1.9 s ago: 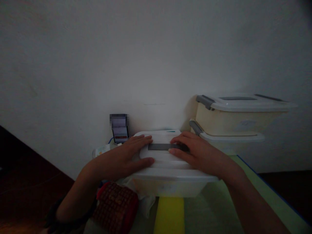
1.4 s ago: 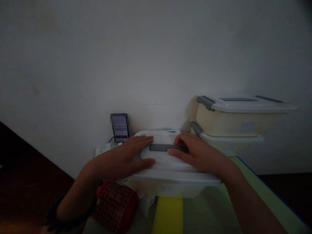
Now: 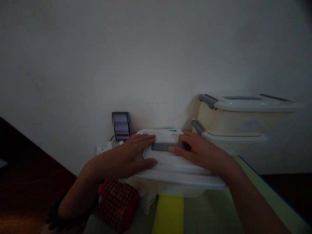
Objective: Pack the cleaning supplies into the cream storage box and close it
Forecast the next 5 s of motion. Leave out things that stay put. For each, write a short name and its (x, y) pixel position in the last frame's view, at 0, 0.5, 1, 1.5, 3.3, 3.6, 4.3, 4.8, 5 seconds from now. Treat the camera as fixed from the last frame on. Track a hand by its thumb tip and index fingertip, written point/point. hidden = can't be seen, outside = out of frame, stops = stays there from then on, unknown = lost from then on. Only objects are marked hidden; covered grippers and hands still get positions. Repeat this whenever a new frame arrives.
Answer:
white lid with gray handle: (169, 150) (170, 149) (171, 147) (177, 135) (164, 123) (170, 124) (166, 128) (169, 132) (170, 132)
left hand: (156, 162)/(157, 139) (153, 162)/(156, 140) (153, 156)/(155, 139) (145, 129)/(144, 112) (125, 119)/(126, 111) (122, 118)/(133, 113) (132, 123)/(134, 111) (139, 130)/(141, 130) (140, 130)/(143, 129)
right hand: (171, 149)/(182, 152) (172, 148)/(184, 152) (173, 147)/(186, 150) (178, 138)/(192, 139) (198, 124)/(202, 103) (214, 115)/(207, 110) (201, 124)/(202, 105) (198, 126)/(196, 119) (197, 125)/(196, 117)

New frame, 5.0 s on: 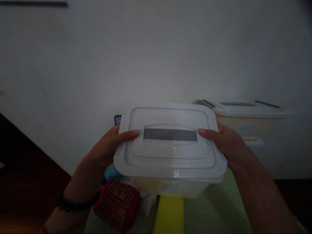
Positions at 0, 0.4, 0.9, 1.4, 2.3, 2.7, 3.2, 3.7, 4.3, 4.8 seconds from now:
white lid with gray handle: (170, 136) (170, 133) (177, 137) (191, 151) (186, 152) (186, 142) (218, 139) (301, 177) (250, 193) (238, 194)
left hand: (142, 134)/(145, 132) (141, 133)/(140, 135) (148, 134)/(150, 133) (162, 142)/(162, 144) (161, 140)/(160, 141) (159, 135)/(157, 138) (160, 134)/(163, 145) (164, 152)/(163, 151) (162, 152)/(160, 150) (156, 145)/(156, 142)
right hand: (195, 129)/(194, 122) (195, 132)/(200, 112) (178, 143)/(183, 132) (174, 160)/(201, 148) (178, 158)/(193, 153) (179, 152)/(188, 141) (204, 138)/(215, 132) (274, 154)/(285, 172) (228, 174)/(236, 188) (219, 153)/(213, 160)

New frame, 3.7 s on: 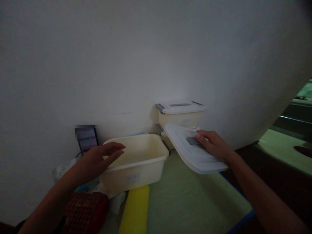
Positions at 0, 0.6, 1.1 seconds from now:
white lid with gray handle: (196, 145) (191, 166) (185, 170)
left hand: (125, 152)/(126, 152) (124, 153)/(125, 153) (118, 148)/(120, 146)
right hand: (193, 136)/(201, 146) (181, 158)/(188, 166) (172, 144)/(171, 150)

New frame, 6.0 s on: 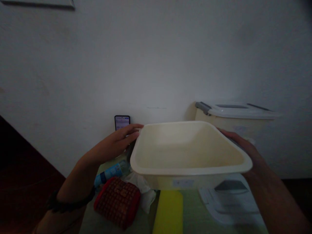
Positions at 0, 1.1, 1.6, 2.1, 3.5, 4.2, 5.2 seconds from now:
cream storage box: (183, 156) (173, 156) (172, 154) (170, 155) (174, 149) stops
red roll with gold-patterned wrapper: (117, 202) (117, 202) (117, 202) hidden (147, 170) (168, 143) (164, 142)
left hand: (141, 133)/(145, 129) (142, 142)/(148, 134) (142, 144)/(147, 132) unknown
right hand: (217, 133)/(212, 132) (199, 143)/(196, 143) (169, 179)/(162, 165) (167, 174)/(170, 183) (172, 184)/(160, 154) (185, 140)/(177, 145) (187, 152)/(171, 132)

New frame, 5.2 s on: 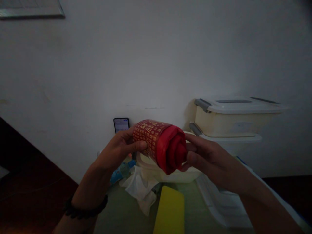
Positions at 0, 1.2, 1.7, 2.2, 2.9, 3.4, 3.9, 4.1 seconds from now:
red roll with gold-patterned wrapper: (159, 145) (167, 134) (175, 140) (172, 137) (179, 140) (175, 135) (178, 134) (175, 145)
left hand: (149, 144)/(151, 142) (146, 147)/(149, 140) (157, 155)/(148, 144) (148, 149)/(142, 128) (160, 157)/(155, 134) (159, 150)/(154, 132) (154, 155)/(152, 140) (157, 176)/(154, 129)
right hand: (182, 155)/(166, 134) (195, 133)/(183, 134) (194, 138)/(178, 132) (199, 154)/(175, 142) (192, 148)/(180, 138) (184, 141)/(176, 131) (185, 143)/(184, 124) (186, 153)/(184, 127)

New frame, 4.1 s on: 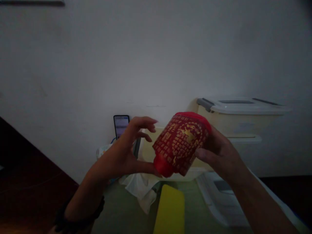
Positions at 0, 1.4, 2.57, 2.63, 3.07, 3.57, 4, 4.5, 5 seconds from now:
cream storage box: (170, 160) (170, 160) (170, 160) (170, 160) (170, 160) (170, 160) (170, 160) (171, 154) (174, 141)
red roll with gold-patterned wrapper: (182, 143) (169, 150) (174, 165) (174, 166) (176, 144) (157, 144) (149, 152) (152, 145) (152, 145)
left hand: (160, 175)/(159, 127) (167, 180)/(168, 121) (162, 215)/(167, 130) (162, 211)/(167, 130) (164, 176)/(166, 127) (147, 148)/(147, 137) (146, 150)/(146, 141) (147, 150)/(147, 142) (143, 142)/(147, 132)
right hand: (191, 152)/(189, 125) (177, 174)/(177, 124) (191, 219)/(174, 131) (191, 216)/(174, 131) (178, 167)/(183, 121) (161, 161)/(156, 130) (157, 160)/(150, 149) (171, 174)/(168, 175) (175, 159)/(171, 164)

